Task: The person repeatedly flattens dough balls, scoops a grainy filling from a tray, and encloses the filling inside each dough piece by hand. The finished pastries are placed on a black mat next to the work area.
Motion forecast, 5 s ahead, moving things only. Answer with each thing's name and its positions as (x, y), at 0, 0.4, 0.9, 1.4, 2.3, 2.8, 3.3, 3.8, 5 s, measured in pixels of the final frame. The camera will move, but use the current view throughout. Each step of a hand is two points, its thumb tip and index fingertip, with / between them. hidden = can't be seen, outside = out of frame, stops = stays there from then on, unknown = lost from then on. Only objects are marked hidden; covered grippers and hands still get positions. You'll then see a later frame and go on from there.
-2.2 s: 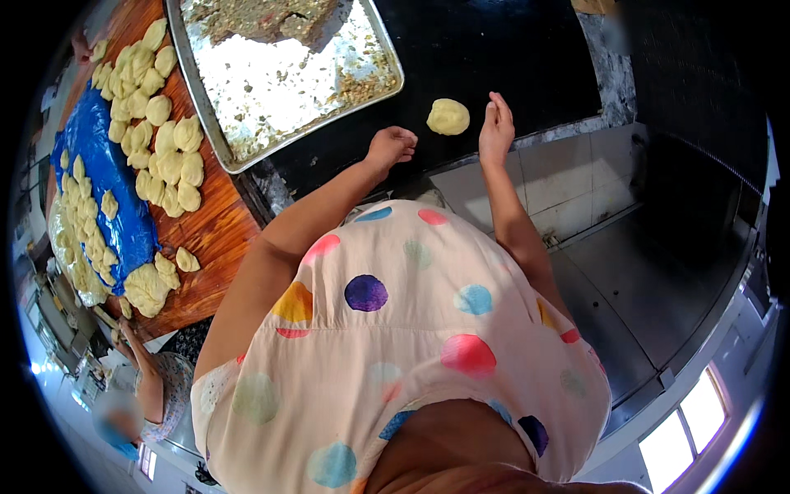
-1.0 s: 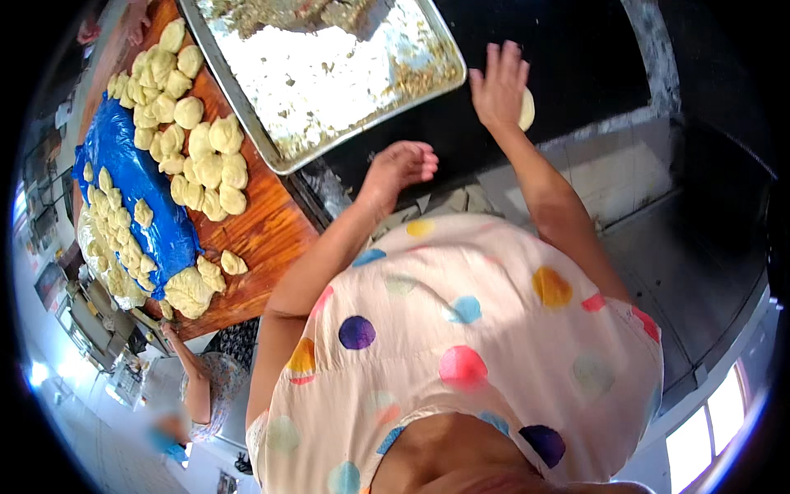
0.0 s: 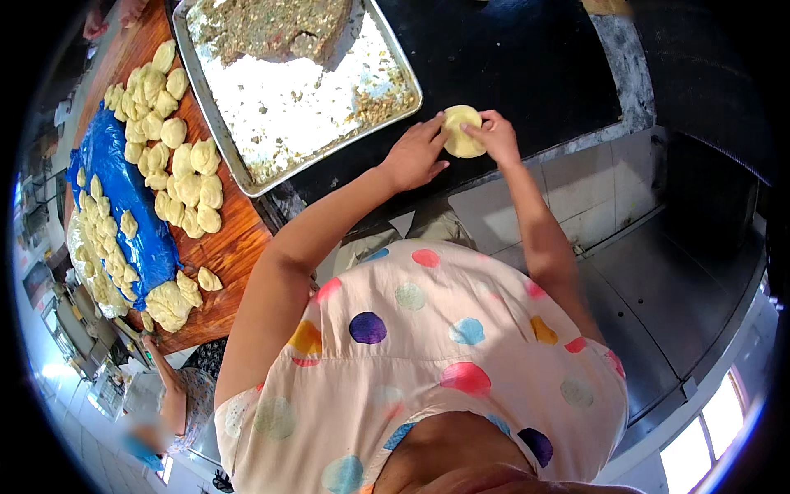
yellow dough piece: (463, 131) (479, 96) (464, 63) (296, 182) (264, 158) (272, 105) (282, 83) (303, 107) (272, 113)
lump of grainy filling: hidden hidden hidden hidden (254, 107) (274, 93) (290, 76) (314, 98) (283, 97)
left hand: (443, 163)/(448, 130) (408, 174)/(406, 164) (394, 102)/(421, 107) (275, 175)/(292, 163) (247, 149)/(268, 133) (241, 93)/(268, 73) (265, 72)/(278, 58) (275, 76)/(295, 62) (258, 86)/(274, 74)
right hand: (467, 125)/(479, 118) (485, 91)/(490, 86) (466, 76)/(472, 63) (321, 74)/(307, 72) (265, 125)/(240, 99) (285, 56)/(278, 34) (301, 42)/(293, 33) (305, 62)/(300, 64) (270, 71)/(267, 64)

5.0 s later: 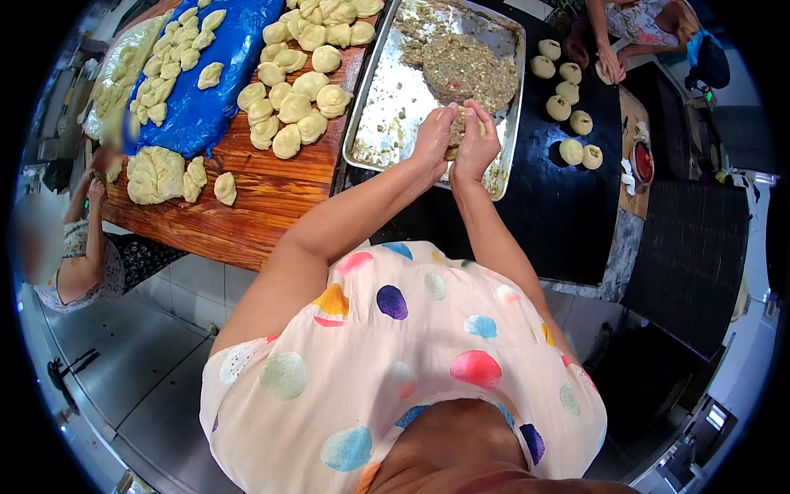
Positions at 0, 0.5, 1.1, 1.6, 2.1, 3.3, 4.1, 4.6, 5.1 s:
yellow dough piece: (456, 131) (452, 137) (474, 122) (458, 134) (460, 128) (490, 148) (502, 182) (494, 152) (506, 158)
lump of grainy filling: (457, 127) (452, 135) (471, 123) hidden hidden (491, 148) (503, 179) (495, 148) (505, 163)
left hand: (452, 107)/(460, 110) (445, 94)/(465, 117) (471, 98)/(479, 98) (467, 100)/(467, 119) (448, 99)/(462, 107) (488, 123)/(499, 127) (517, 154)/(519, 150) (496, 122)/(508, 131) (517, 141)/(515, 127)
right hand: (473, 109)/(470, 103) (476, 110)/(454, 105) (487, 100)/(483, 93) (476, 105)/(461, 101) (461, 103)/(464, 94) (456, 161)/(505, 117) (482, 182)/(523, 144) (477, 167)/(528, 129) (484, 161)/(517, 124)

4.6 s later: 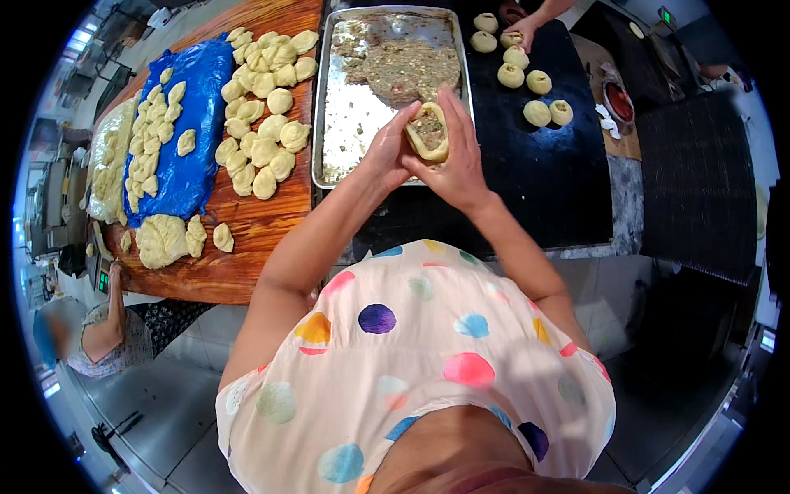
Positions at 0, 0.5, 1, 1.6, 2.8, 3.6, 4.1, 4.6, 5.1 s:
yellow dough piece: (427, 133) (444, 134) (426, 106) (434, 120) (420, 146) (429, 160) (429, 172) (406, 167) (415, 189)
lump of grainy filling: (427, 130) (445, 141) (428, 106) (447, 119) hidden hidden hidden hidden hidden
left hand: (422, 105)/(443, 110) (448, 116)/(451, 105) (400, 73)/(426, 72) (403, 64)/(446, 77) (407, 103)/(445, 112) (413, 106)/(449, 115) (413, 122)/(448, 137) (402, 128)/(426, 136) (408, 151)/(425, 149)
right hand: (412, 152)/(444, 99) (423, 145)/(439, 99) (407, 117)/(431, 69) (409, 130)/(409, 94) (399, 159)/(410, 135) (423, 144)/(421, 121) (418, 161)/(419, 142) (395, 172)/(410, 118) (419, 169)/(411, 153)

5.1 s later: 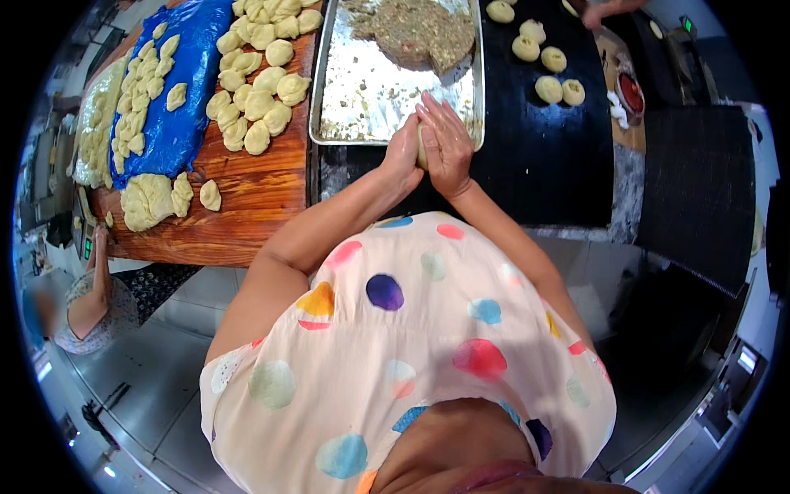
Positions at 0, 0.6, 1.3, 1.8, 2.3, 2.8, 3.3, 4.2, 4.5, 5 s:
yellow dough piece: (425, 147) (570, 90) (528, 73) stops
yellow dough piece: (293, 89) (293, 89) (293, 89) (311, 88) (310, 105) (469, 165) stops
yellow dough piece: (278, 117) (278, 117) (278, 117) (278, 117) (278, 117) (278, 117) (277, 123) (273, 137) (364, 157) (544, 194)
pair of yellow dough pieces: (232, 127) (232, 127) (232, 127) (232, 127) (232, 127) (232, 127) (247, 128) (261, 155) (329, 165) (514, 129)
left hand: (417, 107)/(434, 107) (401, 138)/(409, 146) (210, 208)/(210, 214) (255, 140)/(261, 140) (269, 145)/(269, 143) (351, 147)/(351, 140) (225, 117)/(228, 128) (239, 149)/(257, 141) (307, 148)/(325, 144) (508, 123)/(497, 116)
right hand: (430, 126)/(423, 109) (592, 83)/(580, 71) (392, 100)/(385, 93) (304, 81)/(317, 71) (301, 107)/(315, 96) (424, 146)/(424, 140) (284, 108)/(296, 107) (283, 131)/(286, 130) (380, 150)/(376, 150) (545, 190)/(542, 188)

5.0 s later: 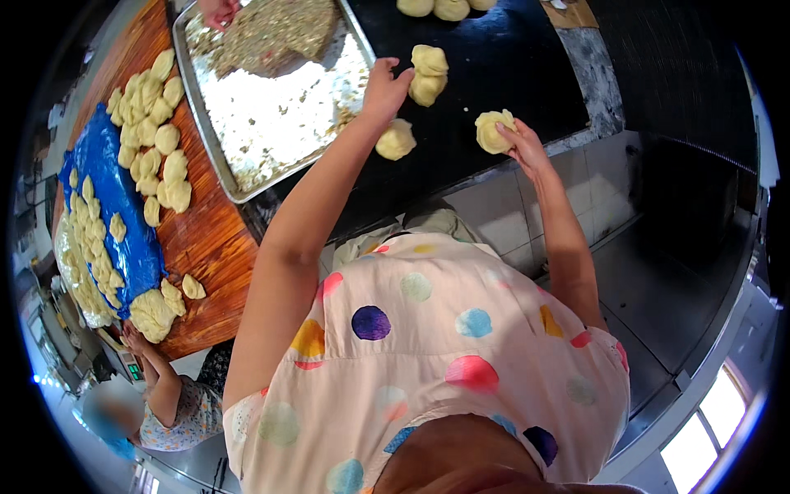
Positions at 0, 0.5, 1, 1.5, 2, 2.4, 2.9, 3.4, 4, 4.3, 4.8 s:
yellow dough piece: (495, 131) (507, 118) (510, 117) (524, 111) (509, 115) (473, 114) (474, 69) (274, 156) (254, 187) (259, 186) (258, 152)
lump of grainy filling: hidden hidden hidden hidden hidden hidden hidden hidden hidden (343, 61) (268, 121)
left hand: (414, 74)/(402, 70) (434, 124)/(434, 123) (417, 115)/(421, 114) (410, 128)/(413, 127) (402, 133)/(408, 134) (381, 147)/(387, 146) (370, 151)/(376, 149) (273, 144)/(289, 135) (255, 181)/(268, 164) (262, 179)/(275, 161) (249, 142)/(269, 125)
right hand: (496, 124)/(494, 120) (500, 87)/(519, 77) (507, 81)/(522, 69) (491, 85)/(509, 68) (511, 112)/(522, 112) (478, 111)/(485, 108) (475, 63)/(481, 58) (316, 109)/(303, 90) (356, 66)/(339, 63) (349, 52)/(342, 54) (274, 141)/(253, 110)

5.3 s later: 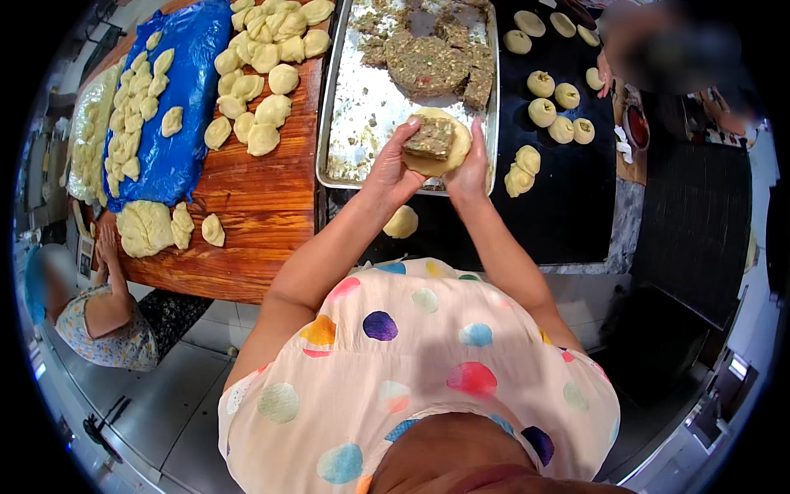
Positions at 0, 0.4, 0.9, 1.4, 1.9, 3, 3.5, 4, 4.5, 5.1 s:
yellow dough piece: (438, 142) (433, 137) (431, 145) (431, 133) (432, 119) (440, 111) (421, 122) (440, 119) (456, 149) (423, 147)
lump of grainy filling: (428, 137) (433, 138) (430, 145) (431, 131) (432, 116) (442, 111) (425, 118) (437, 122) hidden hidden
left hand: (414, 121)/(426, 118) (429, 123)/(431, 116) (417, 124)/(427, 122) (383, 120)/(408, 127) (401, 86)/(431, 94) (419, 66)/(443, 88) (413, 94)/(425, 96) (433, 90)/(438, 86) (454, 114)/(459, 119) (407, 117)/(423, 119)
right hand: (481, 122)/(454, 111) (457, 114)/(441, 111) (442, 124)/(434, 118) (401, 130)/(401, 131) (466, 90)/(442, 87) (466, 86)/(453, 77) (450, 97)/(434, 87) (453, 93)/(448, 85) (469, 115)/(443, 109) (427, 119)/(420, 114)

